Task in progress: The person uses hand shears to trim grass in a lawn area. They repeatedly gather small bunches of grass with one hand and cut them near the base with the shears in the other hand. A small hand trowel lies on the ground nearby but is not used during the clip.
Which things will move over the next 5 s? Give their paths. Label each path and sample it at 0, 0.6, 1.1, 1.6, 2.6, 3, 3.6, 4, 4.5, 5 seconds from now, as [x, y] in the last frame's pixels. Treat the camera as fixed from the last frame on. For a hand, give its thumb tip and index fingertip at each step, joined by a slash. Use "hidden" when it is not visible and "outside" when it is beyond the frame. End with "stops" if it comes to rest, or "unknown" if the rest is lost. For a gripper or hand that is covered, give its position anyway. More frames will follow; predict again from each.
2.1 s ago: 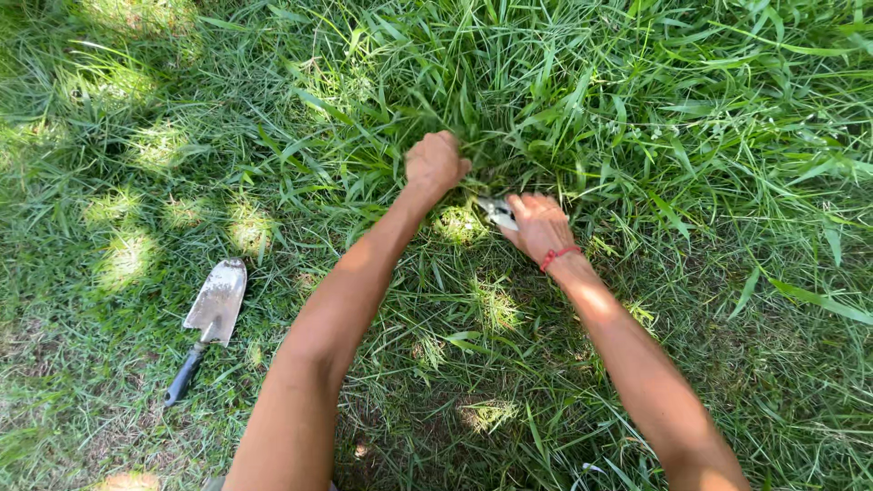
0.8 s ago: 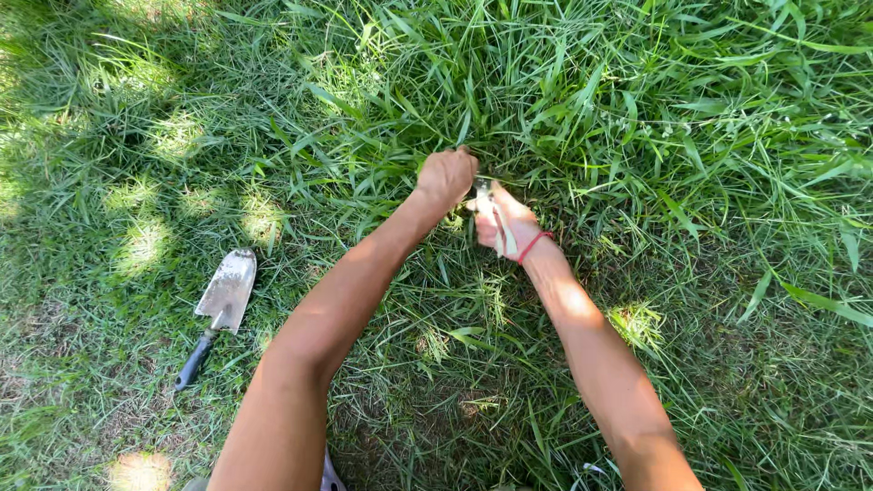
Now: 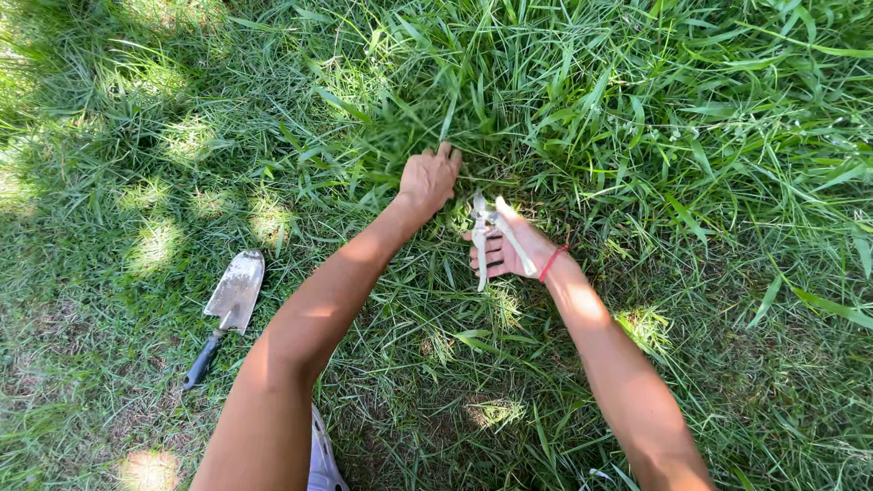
white-handled pruning shears: [488, 226] [487, 216] [458, 201] [473, 229] [496, 252] [490, 239] [477, 212] [459, 230] [456, 242] [486, 219]
bunch of long grass blades: [416, 140] [405, 139] [404, 144] [386, 147] [394, 167] [393, 194] [384, 204] [384, 204] [378, 161] [379, 156]
left hand: [448, 173]/[452, 156] [439, 174]/[433, 169] [438, 177]/[431, 180] [412, 179]/[414, 169] [433, 207]/[424, 186] [450, 221]/[446, 200] [494, 229]/[479, 215] [430, 230]/[428, 214] [413, 192]/[415, 171] [374, 156]/[374, 143]
right hand: [500, 197]/[464, 237] [500, 189]/[470, 231] [470, 175]/[446, 211] [482, 200]/[462, 246] [488, 247]/[476, 266] [486, 251]/[469, 243] [487, 229]/[479, 239] [456, 241]/[446, 234] [457, 244]/[441, 242] [484, 215]/[469, 216]

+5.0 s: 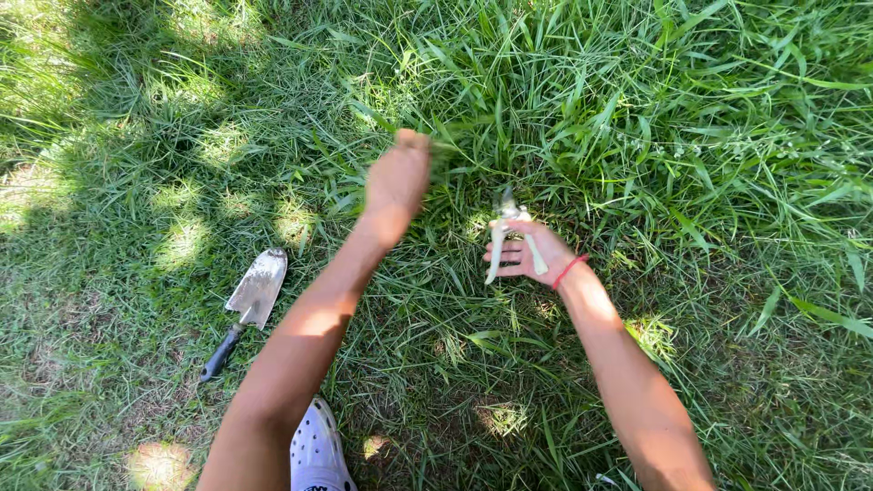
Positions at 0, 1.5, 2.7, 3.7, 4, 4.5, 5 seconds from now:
white-handled pruning shears: [511, 226] [507, 260] [472, 228] [466, 263] [520, 286] [536, 259] [541, 238]
bunch of long grass blades: [416, 161] [430, 166] [421, 172] [416, 181] [433, 190] [523, 216] [472, 324]
left hand: [409, 162]/[409, 150] [439, 199]/[436, 193] [450, 196]/[442, 189] [432, 217]/[425, 209] [447, 225]/[443, 213] [525, 239]/[514, 225] [519, 386]/[493, 329]
right hand: [510, 222]/[494, 223] [517, 277]/[487, 264] [459, 215]/[450, 236] [476, 245]/[466, 288] [538, 264]/[508, 313] [548, 232]/[518, 264] [534, 248]/[525, 252]

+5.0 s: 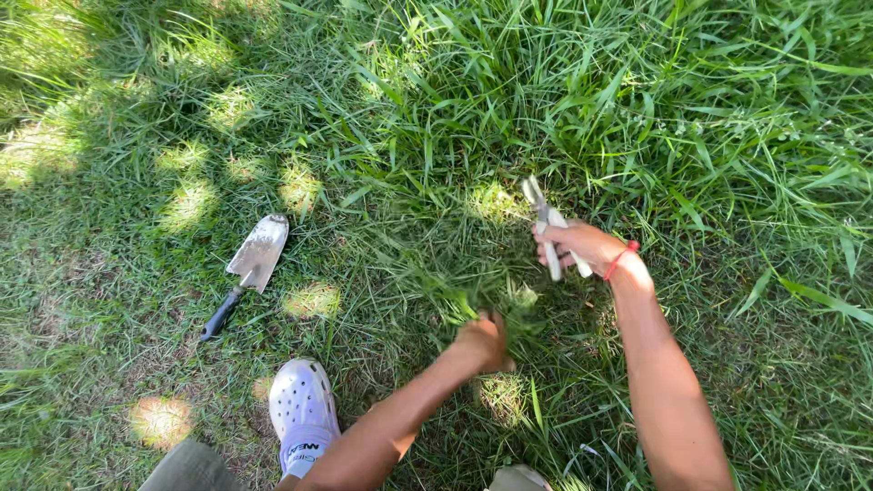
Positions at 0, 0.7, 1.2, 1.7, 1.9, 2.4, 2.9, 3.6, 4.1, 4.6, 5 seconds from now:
white-handled pruning shears: [548, 222] [453, 246] [468, 244] [451, 241] [464, 239] [455, 231] [497, 221] [413, 251] [409, 242] [394, 256] [382, 254]
bunch of long grass blades: [471, 300] [493, 343] [493, 343] [493, 343] [493, 343] [493, 343] [493, 343] hidden hidden hidden hidden
left hand: [513, 367]/[493, 310] [426, 212]/[425, 216] [399, 191]/[405, 181] [419, 198]/[413, 200] [444, 201]/[426, 186] [426, 185]/[417, 176] [372, 193]/[361, 199] [423, 207]/[421, 195] [429, 206]/[424, 189] [400, 208]/[400, 203] [385, 172]/[386, 172]
right hand: [540, 231]/[531, 236] [458, 263]/[433, 269] [469, 251]/[454, 271] [440, 227]/[434, 255] [466, 231]/[450, 263] [458, 224]/[460, 262] [495, 236]/[488, 239] [412, 238]/[398, 247] [417, 228]/[392, 239] [403, 243]/[379, 261] [392, 248]/[373, 273]

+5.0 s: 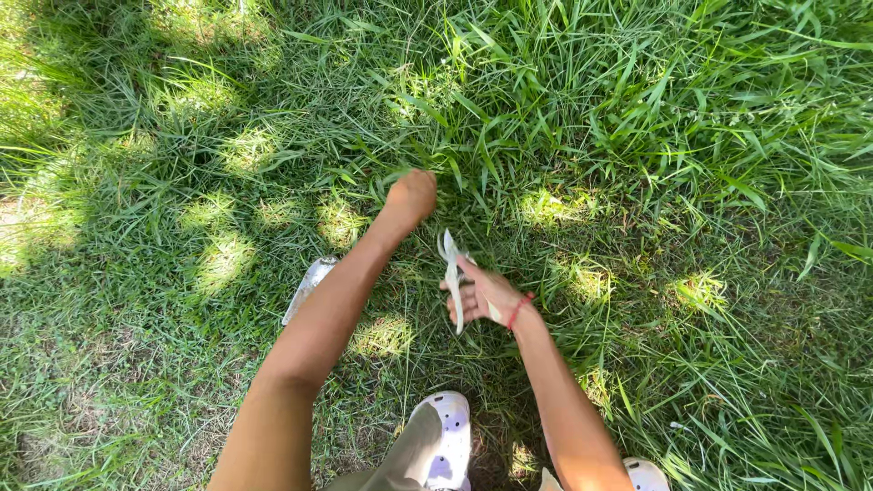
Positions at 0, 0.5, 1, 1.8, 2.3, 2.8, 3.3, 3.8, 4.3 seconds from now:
white-handled pruning shears: [454, 266] [433, 252] [432, 246] [440, 250] [445, 245] [430, 262] [404, 275] [433, 256] [438, 240]
left hand: [427, 185]/[426, 185] [422, 194]/[421, 190] [416, 192]/[414, 190] [427, 194]/[423, 188] [428, 197]/[428, 196] [392, 216]/[385, 202] [311, 161]/[297, 172] [405, 215]/[403, 217] [401, 203]/[398, 201]
right hand: [466, 259]/[446, 287] [446, 244]/[429, 276] [436, 228]/[424, 265] [457, 230]/[430, 260] [460, 221]/[429, 256] [443, 241]/[417, 284] [418, 252]/[404, 294] [442, 232]/[420, 273] [448, 215]/[431, 253]

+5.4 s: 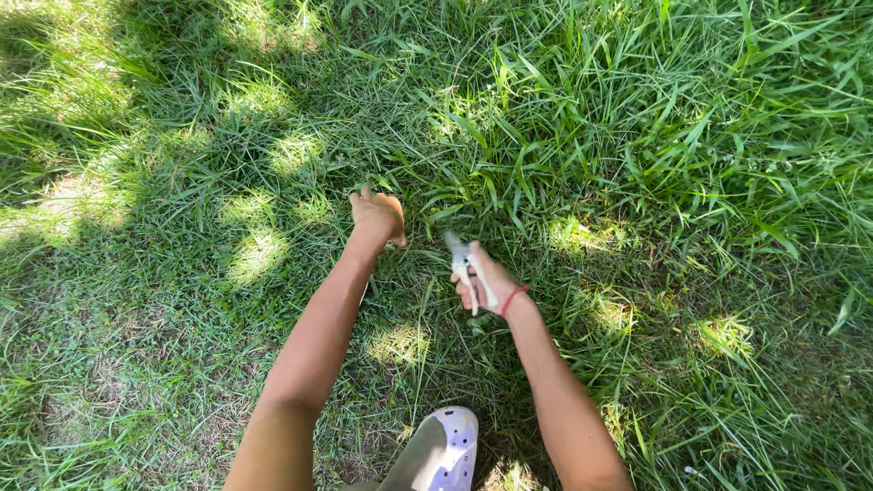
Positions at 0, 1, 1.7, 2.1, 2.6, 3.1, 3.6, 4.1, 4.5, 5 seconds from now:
white-handled pruning shears: [464, 265] [446, 255] [478, 268] [518, 244] [540, 254] [534, 237] [555, 228] [571, 257] [547, 235] [523, 258]
bunch of leafy grass: hidden hidden hidden [509, 165] [508, 158] [524, 158] [516, 147] [528, 166] [503, 141] [474, 137]
left hand: [401, 239]/[388, 218] [417, 208]/[400, 195] [434, 216]/[428, 208] [519, 200]/[507, 182] [515, 190]/[504, 183] [540, 188]/[531, 177] [536, 178]/[527, 171] [522, 217]/[512, 196] [521, 177]/[505, 172] [498, 174]/[478, 168]
right hand: [475, 242]/[451, 273] [464, 235]/[433, 274] [497, 253]/[461, 286] [538, 226]/[494, 255] [559, 239]/[533, 271] [557, 217]/[516, 239] [576, 206]/[536, 239] [595, 246]/[548, 272] [570, 218]/[522, 250] [545, 248]/[509, 273]

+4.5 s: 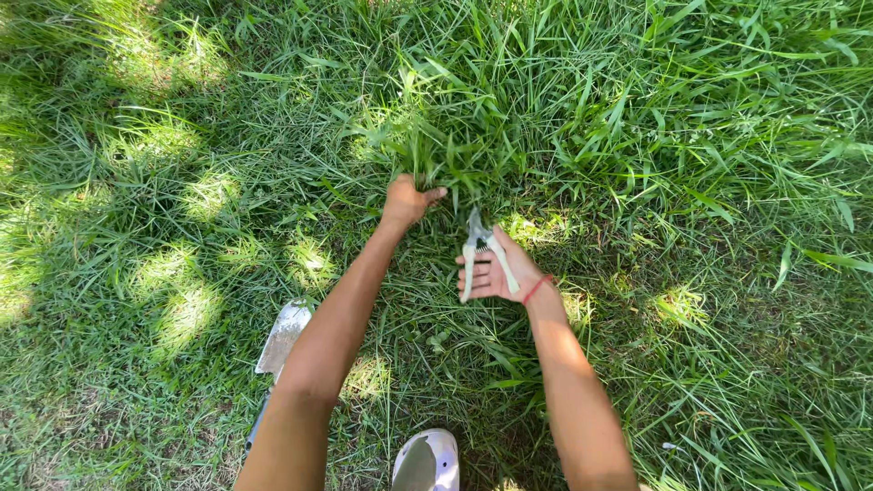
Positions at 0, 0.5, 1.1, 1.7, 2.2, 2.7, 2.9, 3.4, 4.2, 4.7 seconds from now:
white-handled pruning shears: [479, 244] [459, 271] [427, 258] [474, 245] [688, 308] [563, 254] [586, 263] [392, 304] [366, 276] [368, 268]
bunch of leafy grass: [420, 161] [394, 161] [395, 157] [468, 167] [606, 306] [536, 365] [536, 365] hidden hidden hidden
left hand: [446, 192]/[431, 189] [425, 192]/[406, 189] [418, 197]/[398, 194] [471, 199]/[463, 186] [559, 340]/[574, 304] [517, 259]/[512, 257] [434, 209]/[435, 192] [294, 268]/[284, 260] [355, 254]/[336, 234] [352, 235]/[355, 223]
right hand: [497, 224]/[459, 262] [478, 258]/[450, 287] [444, 234]/[426, 272] [485, 217]/[460, 246] [725, 305]/[666, 300] [595, 237]/[535, 251] [618, 268]/[577, 251] [404, 284]/[372, 317] [367, 279]/[350, 290] [369, 274]/[356, 285]

